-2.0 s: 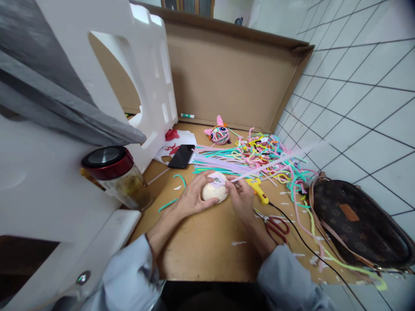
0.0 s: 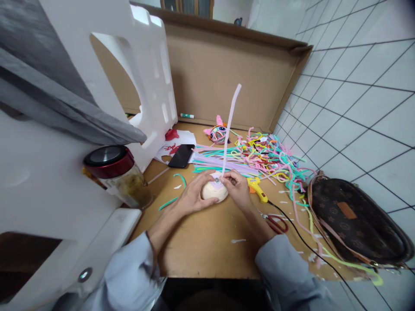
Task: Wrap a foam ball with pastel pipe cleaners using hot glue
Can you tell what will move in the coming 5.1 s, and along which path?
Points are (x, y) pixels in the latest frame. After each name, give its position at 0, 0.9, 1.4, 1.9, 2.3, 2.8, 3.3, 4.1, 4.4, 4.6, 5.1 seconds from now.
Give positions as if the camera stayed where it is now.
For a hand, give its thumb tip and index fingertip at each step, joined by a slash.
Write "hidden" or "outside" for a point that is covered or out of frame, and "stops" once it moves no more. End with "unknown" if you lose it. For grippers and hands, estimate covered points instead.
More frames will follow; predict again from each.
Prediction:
long lavender pipe cleaner: (228, 130) (234, 130) (233, 128) (234, 132) (235, 134) (234, 132) (234, 133) stops
left hand: (217, 200)/(215, 181) (218, 199)/(217, 183) (218, 199)/(216, 184) (218, 199)/(215, 185) (217, 199)/(214, 185) (217, 199)/(214, 184) (218, 200)/(212, 178) (218, 199)/(214, 180) (217, 200)/(213, 174) (218, 199)/(216, 177) (218, 199)/(214, 173)

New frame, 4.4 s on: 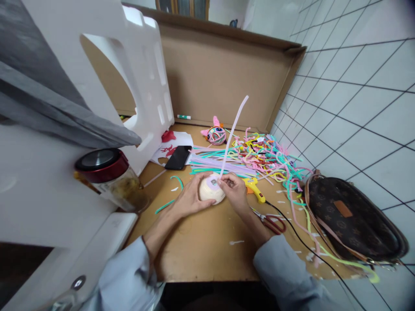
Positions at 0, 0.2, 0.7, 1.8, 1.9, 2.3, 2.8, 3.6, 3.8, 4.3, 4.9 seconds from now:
long lavender pipe cleaner: (231, 135) (231, 134) (231, 136) (228, 136) (225, 135) (227, 135) (224, 134) (225, 134) (221, 132) (225, 133) (229, 134)
left hand: (215, 201)/(210, 175) (215, 201)/(213, 179) (215, 201)/(211, 174) (214, 200)/(211, 177) (213, 199)/(210, 177) (204, 180)/(208, 178) (206, 179)/(207, 178) (207, 179)/(206, 179) stops

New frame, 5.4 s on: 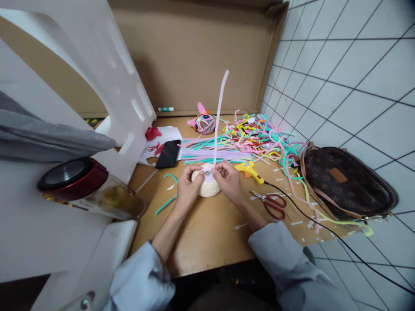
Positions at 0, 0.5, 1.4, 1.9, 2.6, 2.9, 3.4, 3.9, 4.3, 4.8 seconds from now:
long lavender pipe cleaner: (218, 119) (217, 119) (216, 119) (217, 119) (217, 120) (218, 124) (261, 142) (271, 152) (276, 158) (269, 206)
left hand: (204, 173)/(202, 170) (202, 172)/(202, 170) (199, 176)/(202, 170) (199, 177)/(201, 173) (198, 178)/(207, 177) (206, 180)/(207, 176) (207, 183)/(205, 175) (202, 178)/(205, 177) stops
right hand: (213, 170)/(214, 174) (213, 170)/(214, 173) (213, 170)/(214, 173) (213, 170)/(214, 173) (213, 170)/(214, 173) (213, 170)/(214, 174) (212, 176)/(214, 174) (212, 176)/(212, 179) (210, 178)/(212, 180) (211, 178)/(214, 183)

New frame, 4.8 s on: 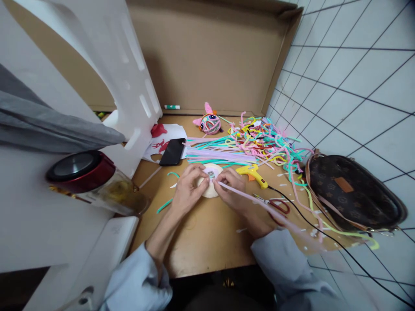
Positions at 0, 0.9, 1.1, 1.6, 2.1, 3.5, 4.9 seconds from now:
long lavender pipe cleaner: (274, 212) (245, 231) (248, 230) (287, 207) (257, 226) (220, 223) (165, 235)
yellow hot glue gun: (253, 174) (253, 174) (253, 174) (253, 174) (253, 174) (244, 155) (230, 164)
left hand: (208, 178)/(207, 179) (207, 178)/(209, 180) (208, 179)/(209, 181) (207, 178)/(208, 179) (203, 177)/(205, 178) (205, 187)/(206, 176) (210, 183)/(207, 177)
right hand: (216, 179)/(218, 185) (213, 180)/(213, 187) (215, 179)/(215, 186) (215, 180)/(215, 185) (220, 187)/(210, 184) (242, 162)/(247, 159) (236, 170)/(237, 168)

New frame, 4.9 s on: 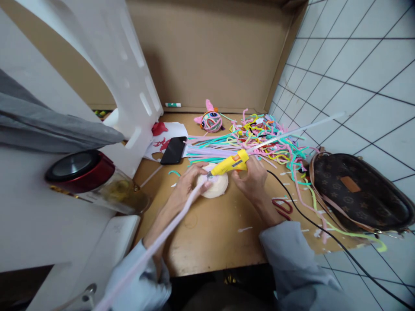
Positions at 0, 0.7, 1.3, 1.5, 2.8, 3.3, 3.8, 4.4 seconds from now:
long lavender pipe cleaner: (165, 235) (114, 210) (114, 210) (114, 210) (129, 188) (136, 189) (117, 175) (252, 123)
yellow hot glue gun: (231, 163) (232, 163) (234, 162) (235, 162) (255, 173) (262, 176) stops
left hand: (211, 183)/(208, 177) (201, 174)/(209, 175) (201, 174)/(210, 176) (201, 174)/(210, 176) (204, 177)/(209, 177) unknown
right hand: (238, 169)/(239, 167) (238, 169)/(239, 166) (240, 168)/(241, 168) (241, 168)/(242, 168) (255, 178)/(261, 174) (185, 195)/(180, 190) (196, 177)/(191, 179) (219, 175)/(218, 177)

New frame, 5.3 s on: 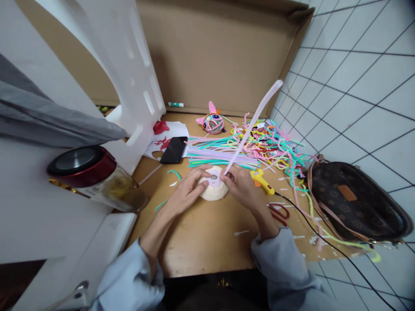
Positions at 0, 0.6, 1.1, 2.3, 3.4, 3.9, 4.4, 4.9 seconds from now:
long lavender pipe cleaner: (250, 128) (240, 125) (249, 123) (211, 120) (224, 126) (243, 135) (236, 135) (228, 133)
left hand: (207, 181)/(211, 179) (208, 179)/(210, 180) (208, 179)/(210, 179) (208, 181)/(210, 183) (212, 187)/(211, 182) stops
right hand: (222, 176)/(219, 178) (221, 177)/(218, 179) (218, 177)/(218, 181) (216, 178)/(219, 184) (214, 179)/(220, 186) (217, 177)/(218, 180) (218, 174)/(220, 178) (217, 178)/(219, 177)

